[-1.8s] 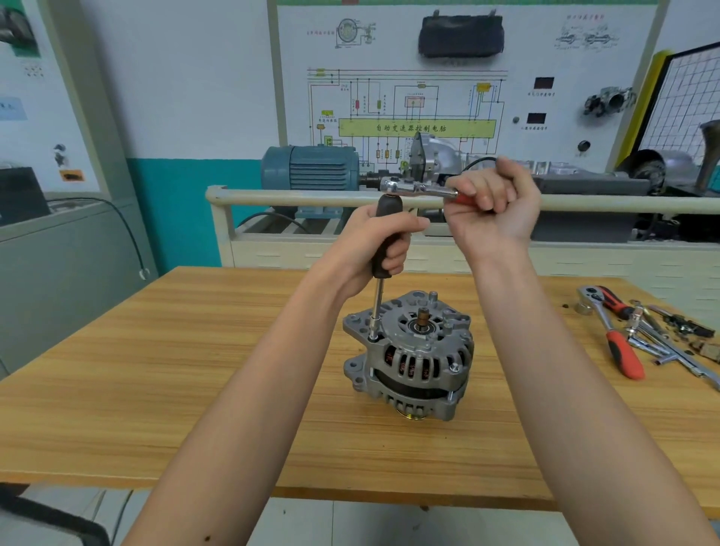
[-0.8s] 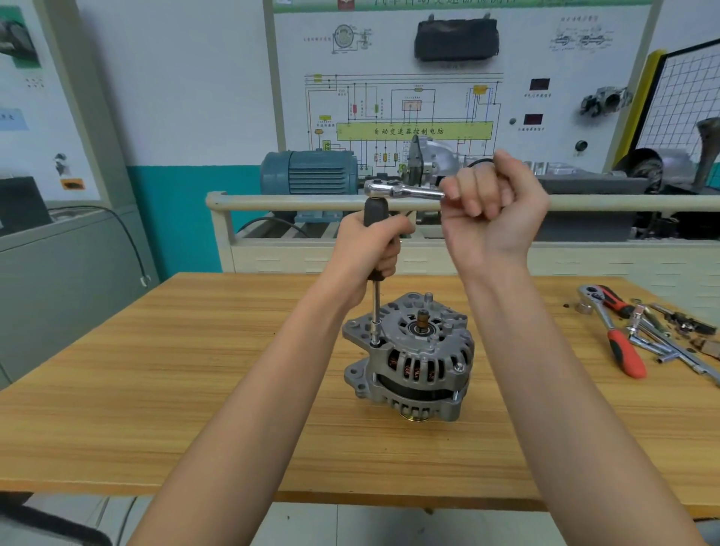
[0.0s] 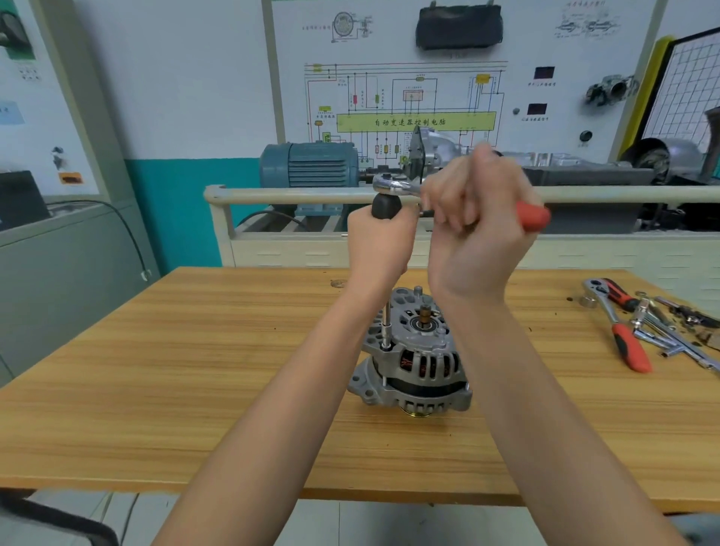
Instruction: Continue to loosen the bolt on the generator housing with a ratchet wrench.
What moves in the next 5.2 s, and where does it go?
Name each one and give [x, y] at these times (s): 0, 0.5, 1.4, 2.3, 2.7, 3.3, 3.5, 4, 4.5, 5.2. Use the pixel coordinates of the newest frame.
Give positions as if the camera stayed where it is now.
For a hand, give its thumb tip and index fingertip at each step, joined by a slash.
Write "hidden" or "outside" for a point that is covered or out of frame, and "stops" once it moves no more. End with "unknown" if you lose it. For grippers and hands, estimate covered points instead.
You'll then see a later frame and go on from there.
ratchet wrench with red handle: [452, 199] [438, 186] [440, 184] [439, 185] [443, 192] [436, 183] [441, 187] [442, 189] [438, 195] [431, 183]
socket driver with black handle: [386, 269] [380, 266] [379, 265] [375, 265] [377, 263] [377, 265] [375, 264] [376, 265] [374, 264] [371, 261]
left hand: [408, 212]/[397, 228] [422, 218]/[395, 235] [423, 220]/[398, 235] [414, 220]/[390, 234] [404, 215]/[386, 223] [421, 219]/[388, 232] [406, 221]/[383, 229] [409, 229]/[385, 231] [401, 217]/[385, 223] [409, 216]/[379, 228]
right hand: [458, 148]/[467, 214] [485, 147]/[502, 196] [485, 150]/[502, 194] [480, 144]/[499, 195] [458, 152]/[464, 204] [476, 144]/[496, 191] [471, 145]/[487, 195] [473, 146]/[490, 199] [454, 154]/[458, 202] [469, 148]/[488, 194]

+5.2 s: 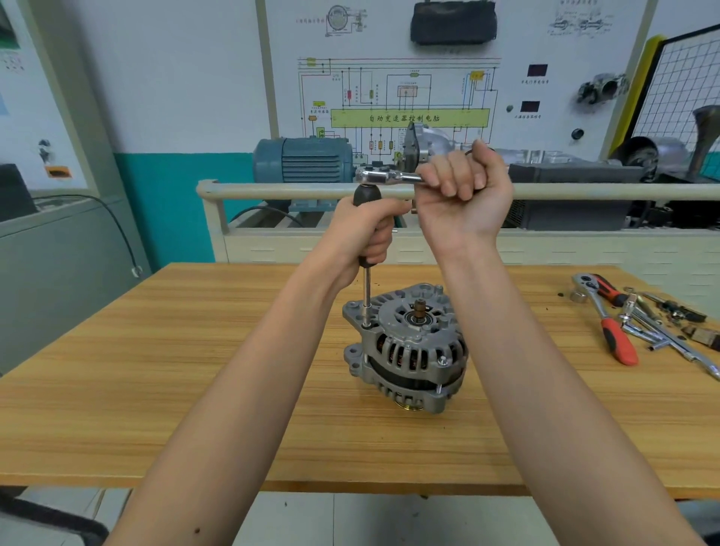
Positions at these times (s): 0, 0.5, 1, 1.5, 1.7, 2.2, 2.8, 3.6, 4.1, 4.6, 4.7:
ratchet wrench with red handle: [426, 179] [424, 192] [434, 183] [440, 185] [441, 181] [431, 200] [436, 181] [435, 181] [431, 192] [436, 188] [433, 193]
left hand: [404, 212]/[374, 223] [394, 214]/[376, 216] [404, 209]/[379, 220] [410, 216]/[388, 219] [422, 218]/[396, 226] [406, 203]/[396, 214] [412, 209]/[383, 227] [415, 216]/[384, 228] [398, 218]/[379, 220] [400, 210]/[378, 223] [395, 208]/[384, 216]
right hand: [464, 144]/[483, 190] [429, 155]/[438, 208] [468, 150]/[486, 194] [467, 145]/[484, 198] [482, 149]/[498, 193] [422, 165]/[421, 223] [476, 142]/[496, 190] [476, 141]/[498, 189] [434, 150]/[447, 206] [467, 147]/[481, 199] [440, 154]/[448, 211]

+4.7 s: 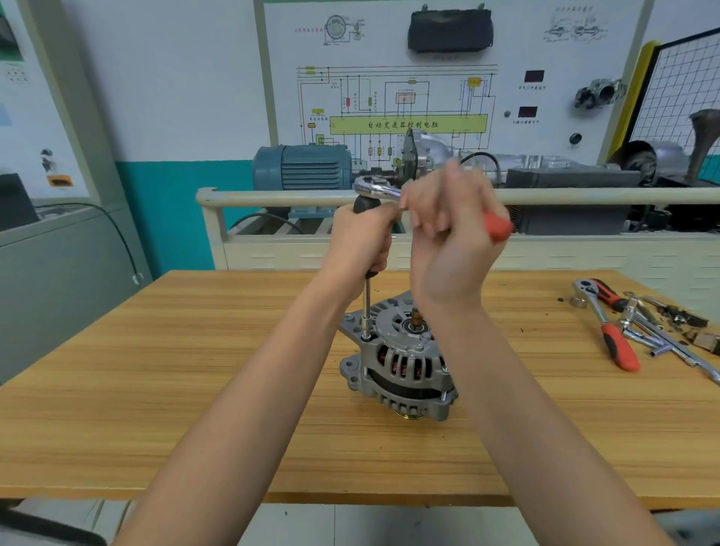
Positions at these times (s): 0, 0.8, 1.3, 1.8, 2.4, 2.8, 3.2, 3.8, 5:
ratchet wrench with red handle: [425, 203] [429, 194] [430, 192] [430, 201] [433, 189] [421, 207] [435, 192] [412, 211] [426, 191]
left hand: [391, 216]/[379, 225] [398, 216]/[375, 231] [401, 228]/[376, 234] [395, 219]/[379, 226] [416, 220]/[387, 234] [397, 208]/[389, 218] [403, 230]/[378, 232] [389, 200]/[388, 217] [402, 220]/[380, 230]
right hand: [432, 164]/[440, 221] [461, 157]/[475, 205] [458, 151]/[475, 204] [436, 160]/[440, 218] [471, 155]/[494, 199] [412, 169]/[422, 219] [471, 151]/[493, 201] [390, 176]/[388, 220] [455, 146]/[479, 194]

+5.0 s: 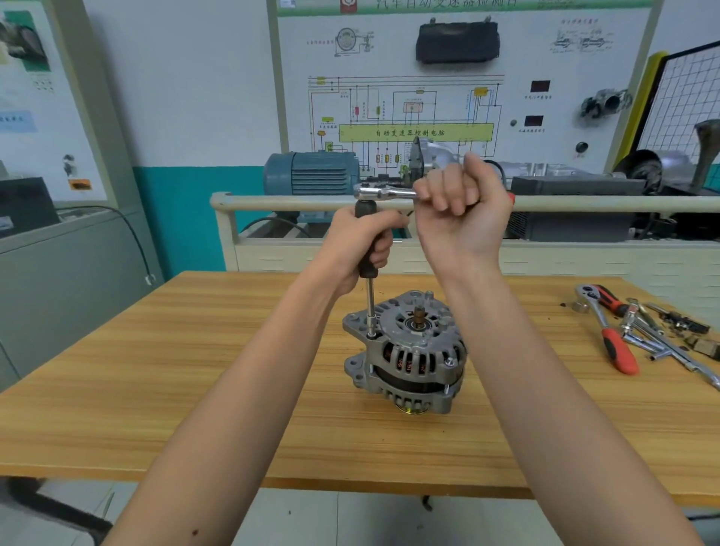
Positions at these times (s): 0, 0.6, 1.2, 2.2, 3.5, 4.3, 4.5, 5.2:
ratchet wrench with red handle: [426, 196] [414, 211] [439, 200] [406, 212] [426, 193] [430, 193] [438, 199] [435, 194]
left hand: [405, 223]/[384, 231] [399, 205]/[398, 220] [408, 221]/[387, 230] [391, 200]/[390, 219] [408, 225]/[381, 236] [413, 230]/[392, 241] [409, 227]/[381, 237] [415, 230]/[386, 239]
right hand: [454, 155]/[474, 199] [400, 180]/[411, 217] [462, 162]/[473, 206] [395, 179]/[399, 215] [460, 158]/[483, 198] [465, 157]/[488, 197] [466, 164]/[484, 207] [468, 161]/[489, 198]

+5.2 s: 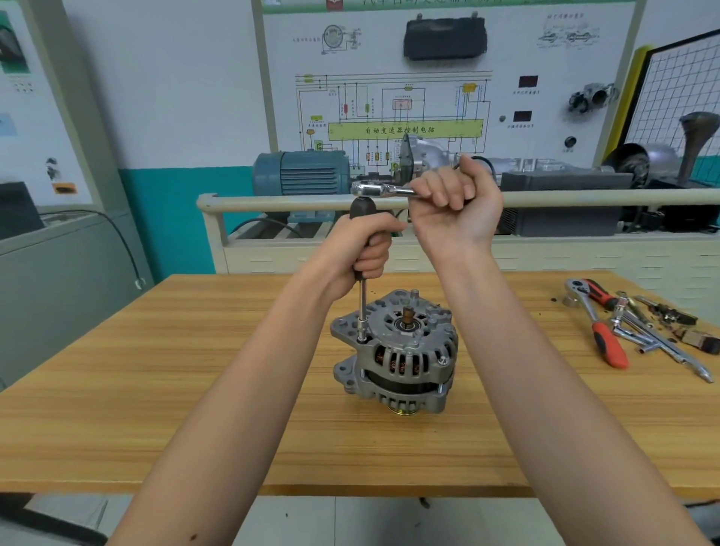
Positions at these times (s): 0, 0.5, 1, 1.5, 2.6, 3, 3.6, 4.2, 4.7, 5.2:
ratchet wrench with red handle: [419, 193] [415, 199] [401, 203] [411, 196] [406, 206] [414, 195] [400, 201] [410, 200] [411, 192] [382, 213]
left hand: [401, 230]/[370, 240] [388, 230]/[367, 233] [377, 224]/[362, 232] [393, 232]/[368, 242] [386, 217]/[370, 230] [394, 232]/[371, 236] [388, 215]/[372, 229] [386, 224]/[372, 231] [394, 234]/[370, 242] [378, 208]/[379, 227]
right hand: [451, 158]/[473, 196] [424, 158]/[435, 208] [408, 166]/[414, 213] [447, 159]/[466, 202] [415, 171]/[419, 220] [443, 154]/[458, 199] [391, 167]/[399, 214] [415, 160]/[417, 207] [447, 150]/[465, 188] [360, 184]/[366, 220]

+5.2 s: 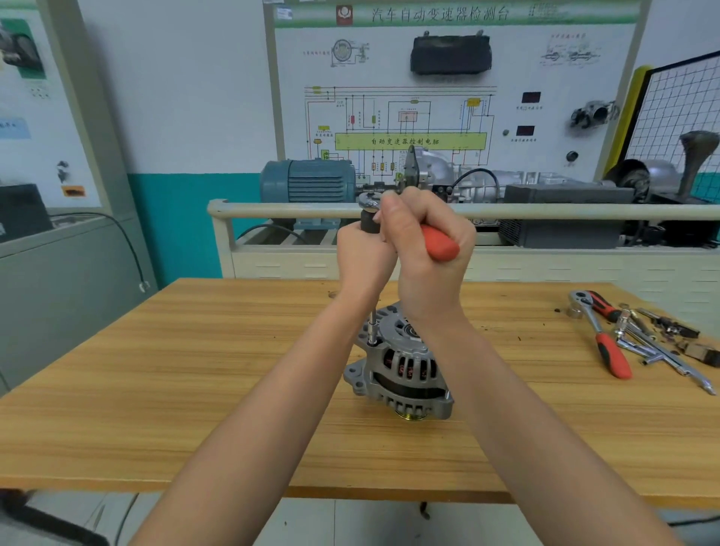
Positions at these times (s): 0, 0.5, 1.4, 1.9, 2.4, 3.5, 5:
ratchet wrench with red handle: [405, 221] [431, 205] [434, 206] [438, 205] [424, 217] [432, 207] [430, 209]
left hand: [395, 216]/[394, 234] [403, 243]/[377, 250] [404, 227]/[381, 237] [413, 238]/[391, 245] [404, 216]/[393, 234] [401, 244]/[382, 246] [399, 238]/[378, 242]
right hand: [385, 193]/[390, 227] [464, 168]/[476, 205] [455, 169]/[464, 208] [470, 165]/[490, 202] [415, 184]/[417, 220] [463, 165]/[478, 205] [441, 169]/[445, 215]

